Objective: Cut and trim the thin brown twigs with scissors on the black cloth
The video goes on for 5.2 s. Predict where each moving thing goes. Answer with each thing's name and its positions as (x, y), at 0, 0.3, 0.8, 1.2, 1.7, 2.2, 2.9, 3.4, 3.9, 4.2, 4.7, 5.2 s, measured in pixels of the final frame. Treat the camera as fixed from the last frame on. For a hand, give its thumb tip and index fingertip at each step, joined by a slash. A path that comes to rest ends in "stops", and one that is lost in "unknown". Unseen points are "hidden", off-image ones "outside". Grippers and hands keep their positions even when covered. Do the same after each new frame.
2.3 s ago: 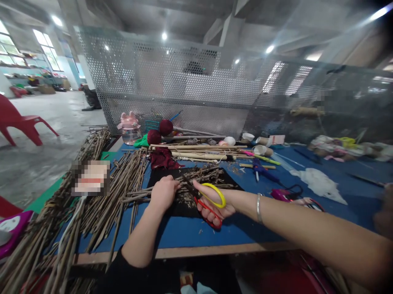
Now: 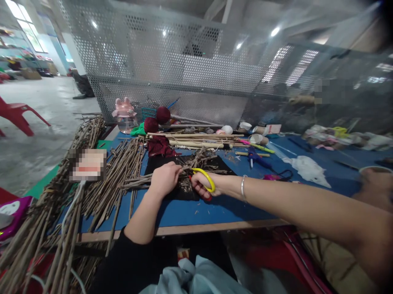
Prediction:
scissors with red and yellow handles: (198, 178) (219, 173) (248, 189) (248, 192) (243, 190) (233, 188) (220, 156) (234, 159) (234, 158) (235, 158) (254, 164) (250, 188)
bunch of short brown twigs: (201, 163) (201, 163) (201, 163) (200, 168) (204, 172) (199, 170) (199, 170) (207, 167) (208, 167) (199, 166) stops
left hand: (183, 170)/(182, 172) (179, 169)/(177, 168) (195, 146)/(190, 148) (205, 152)/(198, 155) (208, 164)/(202, 163) (188, 154)/(189, 150) (173, 186)/(173, 186) (195, 162)/(195, 161) (199, 154)/(201, 153) (182, 176)/(181, 175) (167, 172)/(169, 170) (188, 175)/(187, 176)
right hand: (191, 185)/(196, 183) (212, 184)/(217, 183) (238, 187)/(242, 184) (238, 188)/(243, 184) (236, 188)/(239, 184) (235, 193)/(232, 186) (222, 159)/(218, 156) (230, 162)/(229, 156) (234, 162)/(231, 154) (230, 158)/(232, 155) (244, 162)/(247, 162) (239, 182)/(243, 183)

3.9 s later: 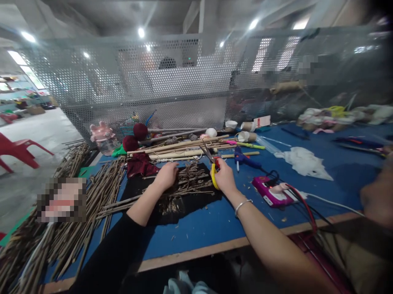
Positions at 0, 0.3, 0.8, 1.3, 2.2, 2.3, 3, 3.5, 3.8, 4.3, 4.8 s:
scissors with red and yellow handles: (213, 166) (213, 166) (229, 172) (229, 200) (226, 201) (227, 200) (198, 226) (187, 217) (181, 212) (181, 214) (204, 210)
bunch of short brown twigs: (193, 178) (183, 179) stops
thin brown twig: hidden hidden hidden hidden hidden hidden (151, 197) (149, 205) (150, 205) (150, 212) (124, 230)
left hand: (176, 168)/(179, 166) (156, 197)/(157, 196) (138, 197)/(143, 192) (162, 195)/(164, 195) (151, 200)/(153, 196) (152, 199)/(153, 195) (154, 192)/(153, 202) (156, 200)/(154, 214) (155, 200)/(154, 215) (158, 205)/(156, 219) (156, 206)/(155, 215)
right hand: (213, 170)/(210, 162) (208, 167)/(211, 164) (217, 172)/(224, 170) (215, 196)/(222, 194) (214, 197)/(220, 195) (214, 196)/(220, 195) (184, 206)/(190, 238) unknown

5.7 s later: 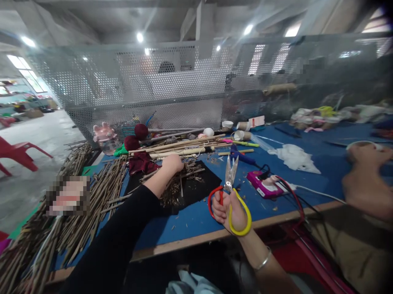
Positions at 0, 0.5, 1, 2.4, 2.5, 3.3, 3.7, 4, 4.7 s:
scissors with red and yellow handles: (229, 195) (230, 192) (232, 192) (215, 193) (207, 188) (174, 201) (162, 194) (164, 195) (169, 198)
bunch of short brown twigs: (186, 174) (181, 174) (187, 175) (175, 182) stops
thin brown twig: hidden hidden hidden hidden hidden (150, 187) (145, 198) stops
left hand: (184, 163)/(177, 163) (196, 176)/(195, 177) (185, 170)/(181, 173) (151, 188)/(153, 187) (151, 187)/(153, 185) (153, 185)/(154, 187) (153, 189)/(156, 197) (154, 190)/(155, 199) (150, 189)/(152, 196)
right hand: (234, 188)/(219, 200) (235, 188)/(220, 199) (235, 188)/(221, 199) (215, 182)/(209, 194) (207, 180)/(203, 191) (174, 190)/(184, 212) (164, 184)/(175, 206) unknown

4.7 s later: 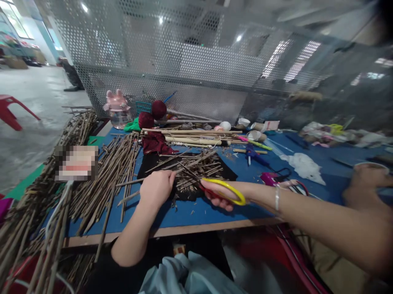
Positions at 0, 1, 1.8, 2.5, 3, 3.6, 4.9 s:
scissors with red and yellow handles: (212, 185) (264, 179) (264, 179) (264, 179) (264, 179) (239, 177) (249, 180)
bunch of short brown twigs: (196, 168) (196, 168) (196, 168) (196, 168) (207, 165) (194, 170) (194, 170)
thin brown twig: (166, 177) (182, 163) (185, 149) hidden hidden hidden hidden
left hand: (174, 172)/(172, 179) (187, 162)/(181, 168) (188, 149)/(183, 157) (184, 150)/(185, 151) (202, 168)/(202, 163) (171, 176)/(168, 175) (178, 155)/(177, 153)
right hand: (200, 182)/(212, 199) (190, 162)/(194, 166) (189, 143)/(192, 148) (174, 177)/(176, 175) (201, 189)/(200, 191) (244, 187)/(245, 177) (249, 184)/(252, 179)

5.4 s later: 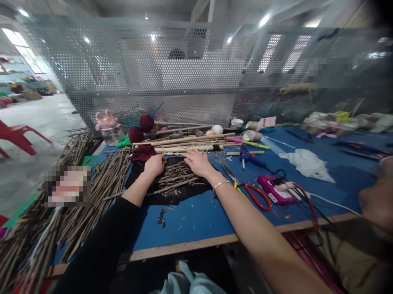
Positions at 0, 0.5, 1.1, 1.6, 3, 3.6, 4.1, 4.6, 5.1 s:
bunch of short brown twigs: (177, 177) (174, 177) (167, 179) (169, 178) (190, 176) stops
thin brown twig: hidden hidden hidden hidden (138, 173) (150, 169) (157, 157) (162, 158) (159, 203)
left hand: (165, 161)/(164, 162) (159, 165)/(156, 166) (146, 178)/(147, 177) (153, 177)/(154, 177) (161, 168)/(158, 171) (156, 164)/(158, 161) (158, 160)/(162, 157) (164, 162)/(157, 174) (154, 155)/(158, 162)
right hand: (189, 159)/(184, 157) (186, 166)/(185, 161) (178, 185)/(179, 181) (179, 180)/(180, 180) (166, 167)/(166, 167) (163, 160)/(163, 159) (164, 159)/(161, 160) (165, 160)/(168, 169) (166, 151)/(169, 161)

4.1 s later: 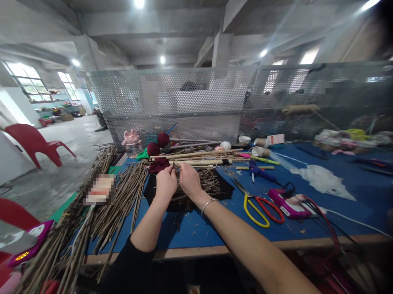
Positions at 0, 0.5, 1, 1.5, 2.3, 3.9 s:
bunch of short brown twigs: (204, 183) (204, 183) (204, 183) (201, 184) (204, 186) (172, 195)
thin brown twig: (174, 167) (179, 167) (177, 204) (157, 186) hidden hidden
left hand: (175, 169)/(178, 168) (181, 170)/(175, 180) (173, 164)/(176, 170) (164, 161)/(164, 155) (198, 183)/(197, 178) (196, 188)/(197, 183)
right hand: (180, 169)/(177, 170) (182, 169)/(183, 176) (184, 161)/(185, 169) (170, 186)/(171, 186) (220, 170)/(216, 167) (158, 170)/(158, 164)

